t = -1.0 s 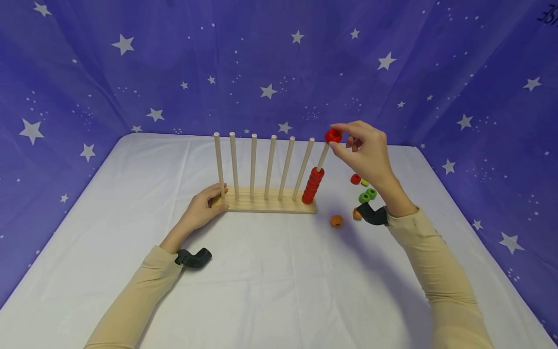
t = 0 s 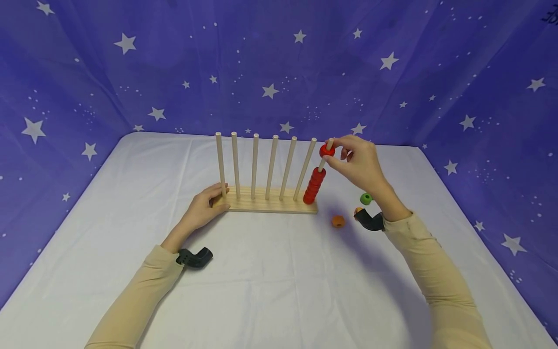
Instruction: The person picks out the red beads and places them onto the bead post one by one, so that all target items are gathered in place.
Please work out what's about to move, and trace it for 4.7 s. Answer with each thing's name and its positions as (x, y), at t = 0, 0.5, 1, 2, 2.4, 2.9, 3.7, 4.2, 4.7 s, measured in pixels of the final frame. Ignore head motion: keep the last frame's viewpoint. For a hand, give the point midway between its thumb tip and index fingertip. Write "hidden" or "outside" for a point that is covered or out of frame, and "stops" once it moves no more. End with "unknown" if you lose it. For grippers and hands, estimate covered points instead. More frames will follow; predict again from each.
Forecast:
red bead: (327, 151) (324, 160) (322, 165) stops
right hand: (326, 153) (322, 162) (319, 167) (327, 169) (341, 165) (351, 163) (361, 169) (360, 175) (358, 179)

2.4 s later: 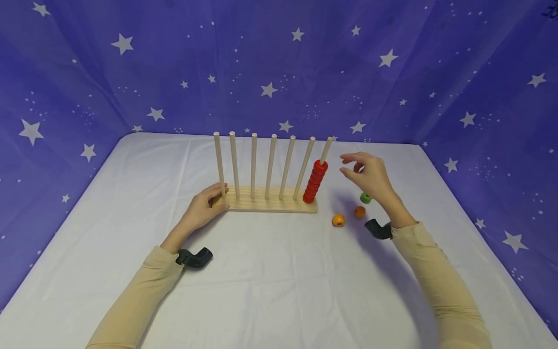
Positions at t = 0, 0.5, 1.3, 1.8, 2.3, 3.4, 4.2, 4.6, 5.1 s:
red bead: (356, 178) (356, 178) (356, 178) (356, 178) (357, 178) (359, 160) (354, 149) (351, 143) (346, 137)
right hand: (340, 163) (351, 162) (360, 168) (360, 174) (358, 178) (359, 160) (354, 147) (351, 141) (346, 136)

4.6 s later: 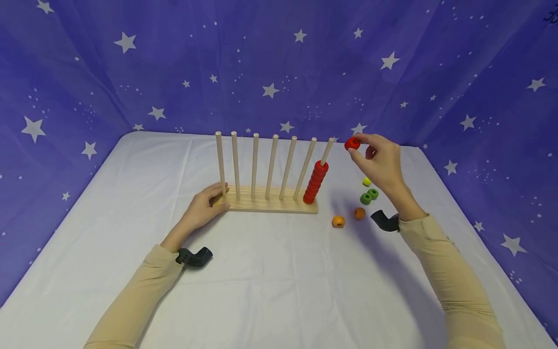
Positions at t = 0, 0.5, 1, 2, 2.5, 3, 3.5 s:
red bead: (352, 144) (347, 138) (339, 137) (330, 143) (327, 149) (325, 156) hidden
right hand: (352, 142) (347, 137) (338, 136) (328, 141) (326, 150) (323, 157) unknown

